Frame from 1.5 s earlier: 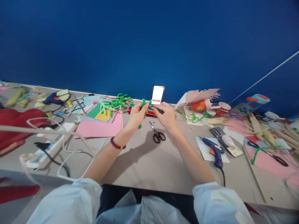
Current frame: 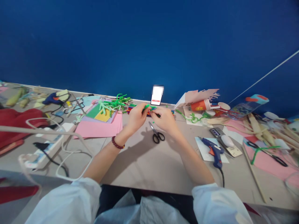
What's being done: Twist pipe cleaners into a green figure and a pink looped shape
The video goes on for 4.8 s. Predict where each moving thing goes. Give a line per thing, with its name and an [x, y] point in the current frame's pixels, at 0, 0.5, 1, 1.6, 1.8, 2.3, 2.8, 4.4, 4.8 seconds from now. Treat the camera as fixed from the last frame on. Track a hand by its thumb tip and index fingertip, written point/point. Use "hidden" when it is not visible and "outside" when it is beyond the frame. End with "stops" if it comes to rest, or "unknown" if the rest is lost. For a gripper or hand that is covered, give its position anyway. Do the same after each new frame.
green pipe cleaner figure: [148, 107] [153, 111] [149, 108] [146, 106] [147, 107] [150, 110] [145, 106] [149, 109] [146, 107]
right hand: [151, 112]/[151, 119] [159, 107]/[155, 110] [153, 110]/[152, 115] [155, 112]/[154, 116] [154, 113]/[153, 117] [158, 107]/[155, 110] [151, 112]/[149, 116] [157, 109]/[154, 111] [149, 116]/[151, 120]

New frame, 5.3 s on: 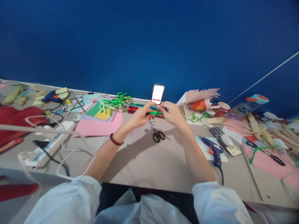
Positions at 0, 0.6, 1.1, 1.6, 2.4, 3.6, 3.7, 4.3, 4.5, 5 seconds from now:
green pipe cleaner figure: [153, 113] [151, 108] [151, 109] [148, 106] [150, 107] [147, 106] [146, 105] [148, 107] [148, 109] [154, 114]
left hand: [151, 115]/[158, 106] [153, 112]/[151, 115] [154, 113]/[155, 114] [150, 108]/[148, 111] [154, 110]/[154, 111] [151, 106]/[151, 106] [149, 104]/[149, 105] [151, 110]/[150, 113] [151, 111]/[149, 115] [154, 117]/[154, 118]
right hand: [159, 107]/[157, 112] [156, 112]/[156, 115] [160, 111]/[156, 111] [154, 112]/[152, 117] [158, 110]/[156, 112] [154, 109]/[153, 116] [150, 110]/[150, 117] [155, 107]/[154, 112] [155, 108]/[154, 113] [154, 109]/[159, 116]

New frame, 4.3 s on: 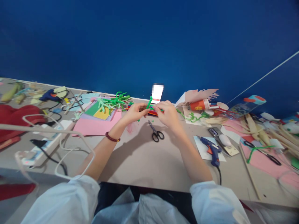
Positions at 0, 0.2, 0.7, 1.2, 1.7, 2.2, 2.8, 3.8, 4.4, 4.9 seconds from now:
green pipe cleaner figure: [148, 107] [147, 108] [153, 113] [148, 105] [148, 104] [148, 104] [152, 109] [148, 105] stops
left hand: [150, 110]/[149, 112] [150, 111]/[148, 114] [153, 116]/[153, 117] [152, 106]/[150, 107] [148, 105]/[149, 105] [147, 107]/[149, 108] [153, 114]/[152, 115] [153, 106]/[150, 108] [151, 106]/[148, 109] [151, 109]/[148, 112]
right hand: [154, 107]/[153, 112] [154, 107]/[153, 113] [154, 109]/[159, 116] [152, 105]/[153, 111] [151, 109]/[151, 110] [153, 107]/[149, 107] [153, 110]/[152, 112] [153, 107]/[153, 110] [154, 107]/[151, 108] [154, 110]/[150, 108]

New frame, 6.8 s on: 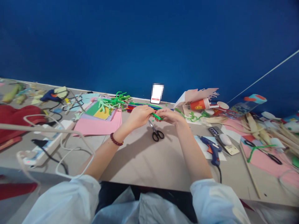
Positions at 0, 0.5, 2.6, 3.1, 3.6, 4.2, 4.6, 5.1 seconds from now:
green pipe cleaner figure: [155, 115] [153, 114] [145, 106] [148, 102] [145, 103] stops
left hand: [151, 114]/[154, 115] [152, 113]/[156, 116] [151, 111]/[147, 113] [150, 105]/[149, 105] [150, 105]/[148, 105] [148, 104]/[148, 106] [147, 103]/[147, 106] [147, 102]/[148, 103]
right hand: [155, 116]/[156, 116] [155, 115]/[157, 118] [151, 111]/[150, 113] [151, 109]/[150, 110] [150, 107]/[146, 110] [149, 110]/[149, 114] [150, 107]/[149, 106] [149, 108]/[149, 106]

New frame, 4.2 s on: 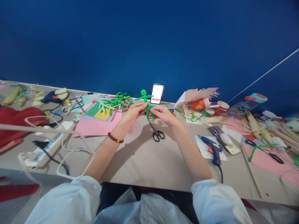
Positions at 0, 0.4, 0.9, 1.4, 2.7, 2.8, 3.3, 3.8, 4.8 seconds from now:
green pipe cleaner figure: [147, 104] [147, 103] [146, 103] [145, 102] [142, 100] [142, 99] [140, 101] [143, 101] [144, 114]
left hand: [148, 104]/[148, 107] [148, 104]/[147, 106] [147, 103]/[148, 104] [147, 101]/[145, 104] [144, 99]/[144, 101] [144, 99]/[144, 101] [146, 104]/[143, 103] [147, 110]/[147, 103] [150, 114]/[150, 117]
right hand: [149, 110]/[149, 114] [151, 107]/[150, 106] [150, 109]/[150, 106] [149, 109]/[148, 108] [153, 103]/[150, 107] [149, 108]/[149, 107] [149, 111]/[149, 108] [155, 104]/[154, 104] [153, 112]/[150, 110]

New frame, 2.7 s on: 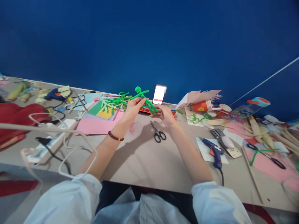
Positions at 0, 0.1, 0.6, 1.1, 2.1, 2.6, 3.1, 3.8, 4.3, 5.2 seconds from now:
green pipe cleaner figure: [145, 100] [145, 100] [143, 101] [146, 101] [147, 114] [142, 121] [146, 119] [156, 118] [149, 117] [145, 115]
left hand: [147, 99]/[147, 101] [147, 99]/[146, 101] [149, 104]/[145, 103] [150, 110]/[150, 103] [152, 115]/[153, 117] [154, 115]/[152, 118] [153, 112]/[153, 116] [157, 118]/[157, 114] [153, 108]/[152, 112] [154, 109]/[154, 109]
right hand: [156, 103]/[152, 107] [152, 108]/[151, 108] [151, 112]/[151, 108] [157, 105]/[157, 105] [156, 113]/[152, 110] [156, 112]/[153, 113] [154, 111]/[153, 113] [158, 108]/[156, 109] [155, 108]/[154, 107] [155, 107]/[156, 108]

